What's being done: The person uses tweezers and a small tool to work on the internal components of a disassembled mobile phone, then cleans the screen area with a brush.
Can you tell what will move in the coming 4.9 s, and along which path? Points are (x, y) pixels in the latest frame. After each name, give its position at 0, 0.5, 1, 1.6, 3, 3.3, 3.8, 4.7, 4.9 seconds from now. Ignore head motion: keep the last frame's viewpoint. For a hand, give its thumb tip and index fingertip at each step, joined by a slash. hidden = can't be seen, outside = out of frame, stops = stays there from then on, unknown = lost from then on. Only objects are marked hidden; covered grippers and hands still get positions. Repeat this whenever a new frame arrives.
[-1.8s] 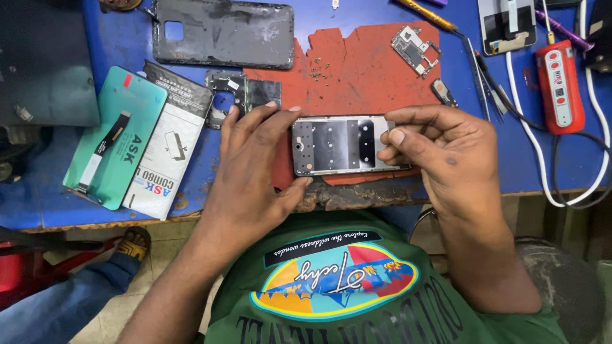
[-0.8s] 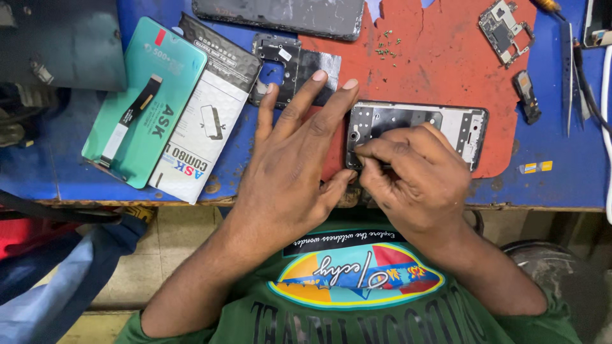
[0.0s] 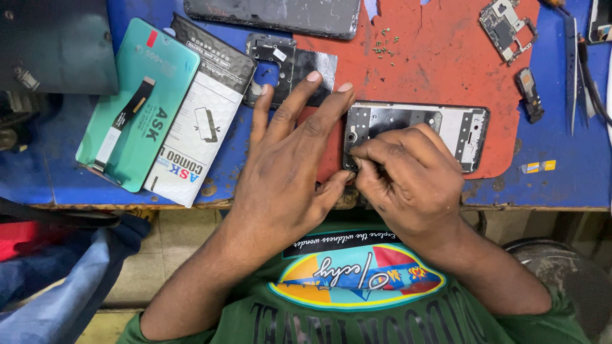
right hand: (361, 159)/(363, 149) (360, 163)/(362, 152) (358, 162)/(361, 153) (358, 167)/(360, 157) (357, 159)/(361, 150) (356, 156)/(361, 148) (356, 160)/(360, 151) (355, 169)/(357, 160) (356, 173)/(357, 162)

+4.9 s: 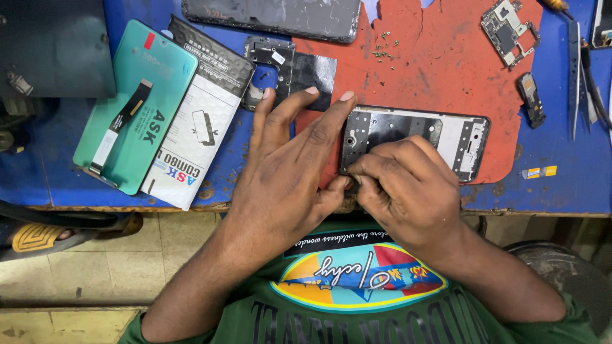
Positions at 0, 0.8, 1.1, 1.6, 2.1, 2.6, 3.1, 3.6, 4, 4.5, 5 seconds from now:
black phone chassis frame: (414, 143) (425, 136) (423, 135) (419, 134) (420, 130) (421, 131) (424, 136) (444, 136) (476, 156) (466, 126) (466, 105)
small thin metal blade: hidden (382, 136) (360, 129) (354, 131) (352, 127) (355, 126) (401, 133) (543, 130) (545, 126) (519, 114) (493, 54)
left hand: (346, 187)/(347, 95) (370, 199)/(353, 118) (372, 196)/(338, 118) (370, 195)/(335, 121) (369, 193)/(336, 121) (369, 190)/(338, 119) (371, 198)/(346, 109) (381, 193)/(395, 101) (437, 206)/(451, 119) (576, 33)/(545, 12) (531, 27)/(529, 1)
right hand: (360, 175)/(360, 164) (401, 138)/(404, 124) (374, 135)/(376, 124) (368, 137)/(369, 124) (363, 134)/(367, 122) (366, 130)/(373, 125) (421, 137)/(432, 133) (557, 133)/(565, 136) (554, 132)/(554, 137) (529, 125)/(540, 109) (503, 63)/(514, 52)

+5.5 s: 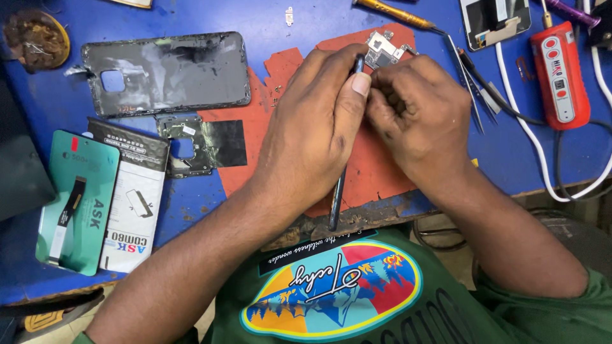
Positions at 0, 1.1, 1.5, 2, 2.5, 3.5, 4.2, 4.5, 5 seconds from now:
right hand: (369, 92)/(379, 83) (360, 118)/(369, 101) (361, 135)/(367, 119) (359, 140)/(365, 125) (362, 148)/(368, 137) (349, 207)/(351, 198) (357, 203)/(355, 196) (383, 113)/(383, 109) (369, 89)/(374, 80)

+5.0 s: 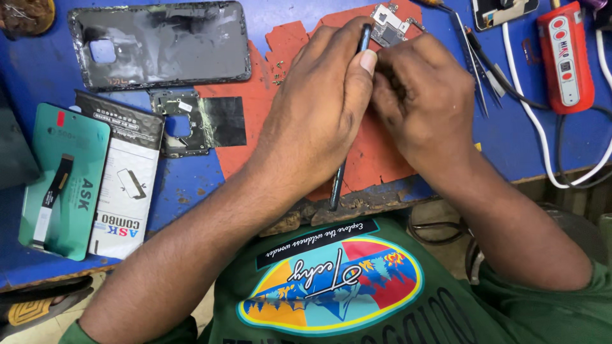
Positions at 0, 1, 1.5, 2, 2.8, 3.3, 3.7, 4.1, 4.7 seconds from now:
black phone chassis frame: (349, 119) (349, 117) (348, 117) (350, 117) (350, 111) (349, 110) (349, 108) (346, 107) (316, 156)
small thin metal blade: hidden hidden hidden hidden hidden (342, 186) (341, 187) (338, 167) (332, 133)
left hand: (366, 57)/(361, 26) (367, 57)/(360, 25) (364, 55)/(356, 26) (366, 56)/(358, 25) (367, 53)/(365, 20) (366, 52)/(364, 22) (369, 51)/(369, 15) (351, 54)/outside (338, 201)/(318, 94)
right hand: (377, 70)/(383, 61) (372, 85)/(379, 73) (367, 112)/(372, 99) (365, 136)/(368, 124) (359, 158)/(362, 148) (353, 189)/(353, 179) (360, 191)/(358, 183) (376, 168)/(372, 165) (347, 128)/(343, 122)

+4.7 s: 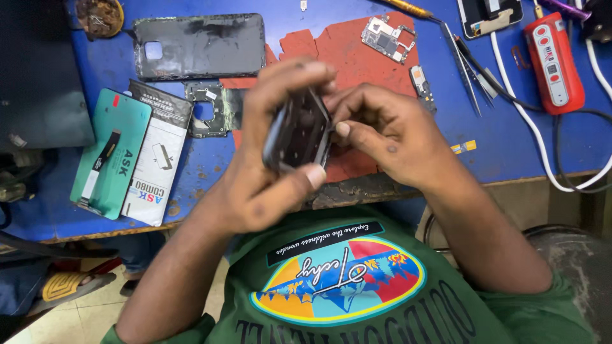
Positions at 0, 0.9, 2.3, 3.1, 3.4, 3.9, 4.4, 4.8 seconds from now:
black phone chassis frame: (301, 132) (298, 109) (313, 132) (312, 136) (309, 144) (316, 174) (305, 126) (305, 134)
small thin metal blade: (331, 129) (339, 126) (340, 119) (339, 148) (339, 140) (339, 163) (340, 115) (336, 129)
left hand: (320, 173)/(303, 81) (317, 179)/(261, 58) (350, 198)/(314, 93) (349, 189)/(311, 101) (344, 191)/(306, 110) (345, 210)/(335, 187) (340, 181)/(285, 77) (334, 176)/(293, 89)
right hand: (344, 126)/(341, 120) (349, 130)/(349, 119) (349, 124)/(351, 113) (347, 151)/(348, 139) (346, 147)/(349, 136) (347, 172)/(349, 159) (350, 118)/(352, 107) (345, 129)/(344, 118)

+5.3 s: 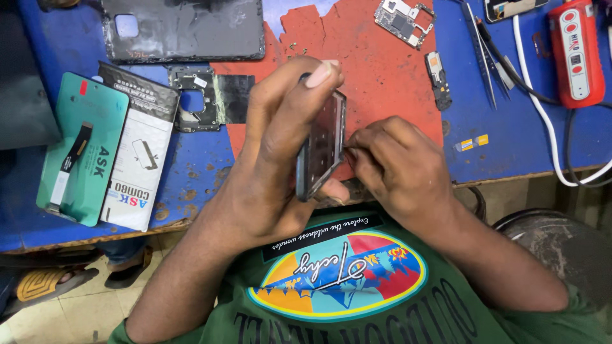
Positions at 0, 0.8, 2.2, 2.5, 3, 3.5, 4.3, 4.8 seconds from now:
black phone chassis frame: (323, 139) (324, 125) (326, 106) (309, 69) (321, 113) (325, 134) (325, 139) (325, 144)
small thin metal blade: (345, 147) (350, 104) hidden hidden hidden hidden (341, 151) (343, 150)
left hand: (353, 185)/(316, 90) (363, 191)/(303, 68) (355, 182)/(301, 58) (345, 106)/outside (362, 181)/(305, 43) (351, 179)/(324, 79) (356, 184)/(325, 91) (358, 185)/(322, 103)
right hand: (356, 149)/(356, 138) (363, 109)/(366, 96) (358, 107)/(362, 97) (358, 97)/(361, 90) (357, 119)/(356, 104) (354, 118)/(358, 106) (351, 157)/(352, 142) (352, 157)/(353, 142)

